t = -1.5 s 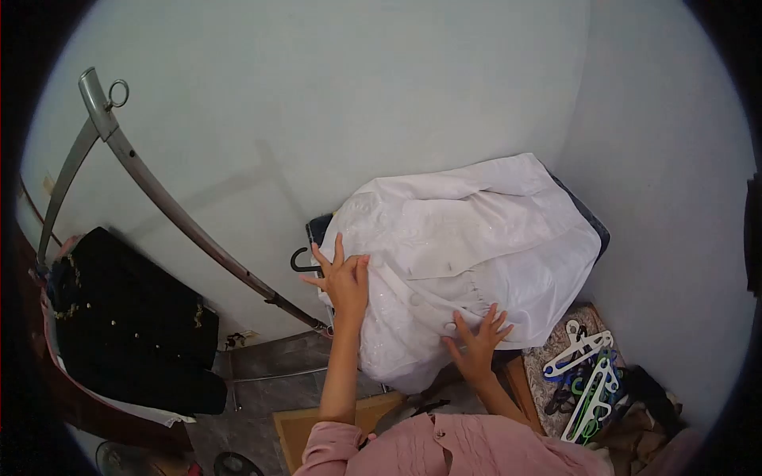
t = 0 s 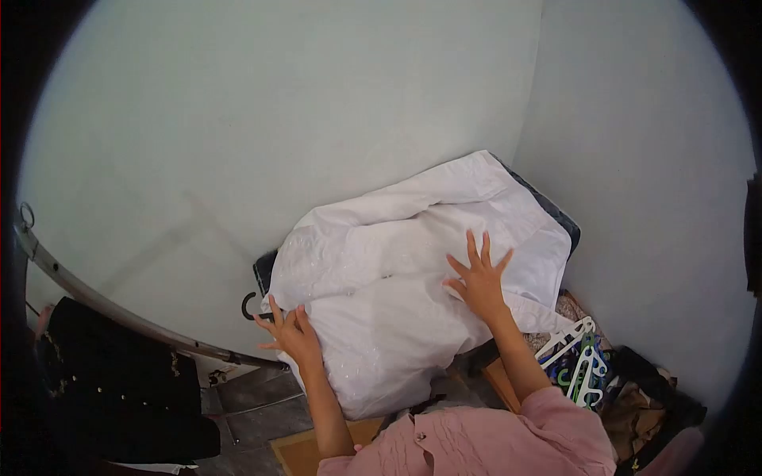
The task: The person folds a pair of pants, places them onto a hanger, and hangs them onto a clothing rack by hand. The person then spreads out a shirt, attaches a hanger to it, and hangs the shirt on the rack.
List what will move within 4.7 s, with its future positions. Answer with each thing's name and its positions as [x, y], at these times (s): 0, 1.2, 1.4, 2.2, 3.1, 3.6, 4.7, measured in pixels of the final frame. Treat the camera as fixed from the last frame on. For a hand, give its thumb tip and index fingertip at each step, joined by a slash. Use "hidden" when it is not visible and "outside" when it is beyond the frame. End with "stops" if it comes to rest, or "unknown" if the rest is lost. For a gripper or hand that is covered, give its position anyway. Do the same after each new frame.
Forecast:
white embroidered shirt: [411, 280] [409, 268] [409, 269] [391, 279] [383, 254] stops
left hand: [299, 306]/[305, 314] [316, 326]/[315, 326] [343, 346]/[336, 339] [310, 314]/[303, 316] [316, 304]/[312, 311] [311, 298]/[296, 293] [315, 303]/[309, 299]
right hand: [451, 280]/[451, 261] [497, 220]/[487, 208] [418, 218]/[402, 212] [305, 249]/[306, 248] [321, 298]/[309, 297] [321, 300]/[313, 293] [319, 292]/[312, 287]

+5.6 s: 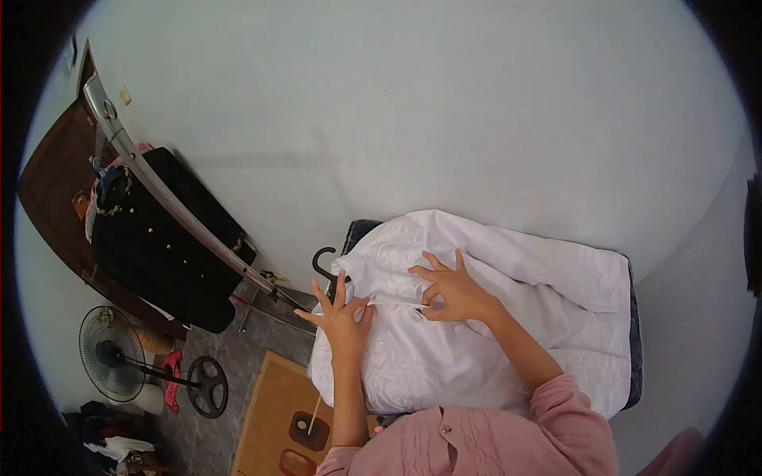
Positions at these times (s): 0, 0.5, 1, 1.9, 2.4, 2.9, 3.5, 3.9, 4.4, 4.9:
white embroidered shirt: [470, 331] [480, 296] [485, 305] [485, 307] [474, 349] [472, 356] [466, 343] [471, 357] stops
left hand: [369, 310]/[366, 307] [404, 322]/[403, 303] [410, 325]/[415, 313] [413, 327]/[413, 316] [403, 336]/[405, 320] [447, 344]/[443, 320] [431, 341]/[441, 315] [433, 340]/[444, 321] [435, 337]/[449, 325] [440, 339]/[445, 330]
right hand: [428, 316]/[431, 311] [427, 331]/[423, 323] [424, 328]/[421, 318] [423, 320]/[428, 317] [465, 336]/[449, 327] [460, 345]/[451, 331] [467, 353]/[464, 345] [464, 337]/[456, 333] [451, 341]/[449, 332] [458, 343]/[457, 329]

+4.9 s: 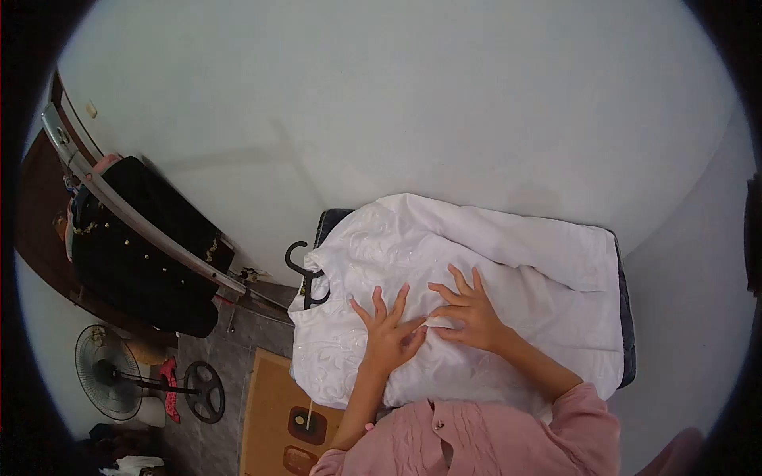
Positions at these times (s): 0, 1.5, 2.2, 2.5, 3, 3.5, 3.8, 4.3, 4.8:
white embroidered shirt: [452, 351] [426, 321] [365, 350] [279, 427] [171, 438] [165, 470] [155, 470] [153, 435] [131, 351]
black plastic hanger: [308, 275] [304, 279] [274, 288] [193, 364] [120, 410] [115, 426] [120, 413] [122, 377] [106, 331]
left hand: [420, 330]/[424, 320] [325, 346]/[319, 337] [277, 359]/[272, 353] [210, 406]/[209, 398] [135, 443]/[134, 438] [127, 463]/[122, 459] outside/[125, 475] [121, 439]/[121, 437] [104, 340]/[96, 335]
right hand: [438, 333]/[436, 319] [334, 291]/[326, 280] [279, 293]/[274, 287] [190, 361]/[182, 361] [120, 413]/[113, 414] [116, 432]/[109, 429] [121, 422]/[115, 418] [124, 384]/[120, 381] [109, 328]/[101, 329]

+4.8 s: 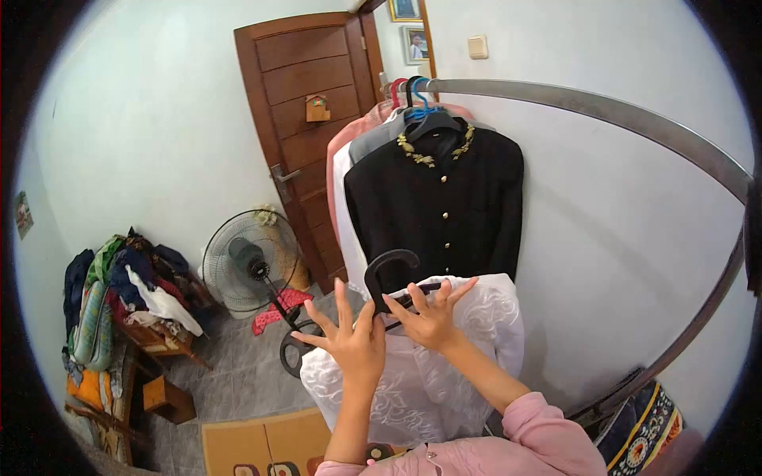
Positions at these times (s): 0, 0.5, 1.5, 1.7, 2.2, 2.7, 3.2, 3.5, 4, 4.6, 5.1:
white embroidered shirt: [429, 375] [438, 258] [440, 191] [436, 183] [462, 195] [457, 189] [456, 194] [437, 183] [437, 183] [457, 202] [419, 200]
black plastic hanger: [383, 302] [443, 164] [448, 122] stops
left hand: [377, 315]/[369, 298] [430, 171]/[432, 161] [401, 179]/[392, 159] [390, 183]/[383, 165] [440, 175]/[447, 155] [524, 147]/[517, 136] [471, 209]/[468, 188] [372, 252]/[352, 247] [367, 272]/[363, 278] [411, 271]/[401, 267] [348, 287]/[321, 281]
right hand: [396, 306]/[384, 297] [451, 169]/[442, 155] [487, 168]/[488, 149] [510, 161]/[515, 145] [530, 168]/[538, 155] [541, 155]/[542, 151] [537, 184]/[540, 167] [426, 211]/[414, 194] [404, 291]/[390, 271] [385, 232]/[374, 216] [348, 212]/[342, 188]

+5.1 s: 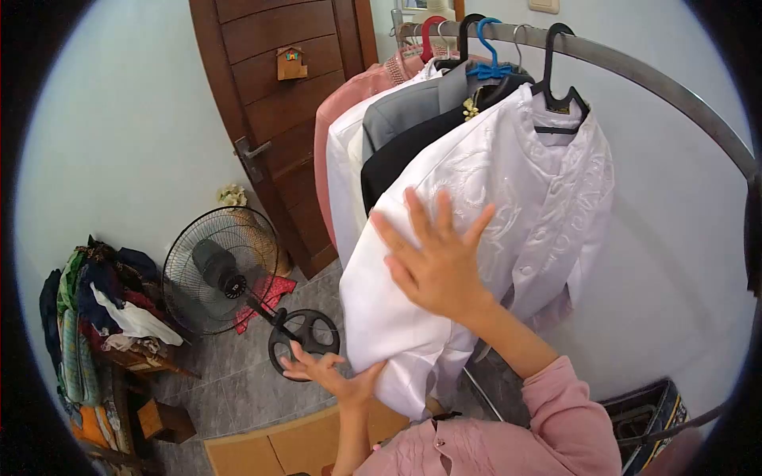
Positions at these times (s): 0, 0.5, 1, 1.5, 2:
white embroidered shirt: [500, 226] [517, 212] stops
left hand: [382, 355]/[342, 357] [369, 344]/[341, 331] [420, 329]/[402, 308] [493, 323]/[496, 299] [538, 295]/[544, 267]
right hand: [387, 259]/[377, 217] [403, 302]/[395, 265] [433, 301]/[431, 276] [518, 278]/[545, 258] [586, 258]/[609, 245]

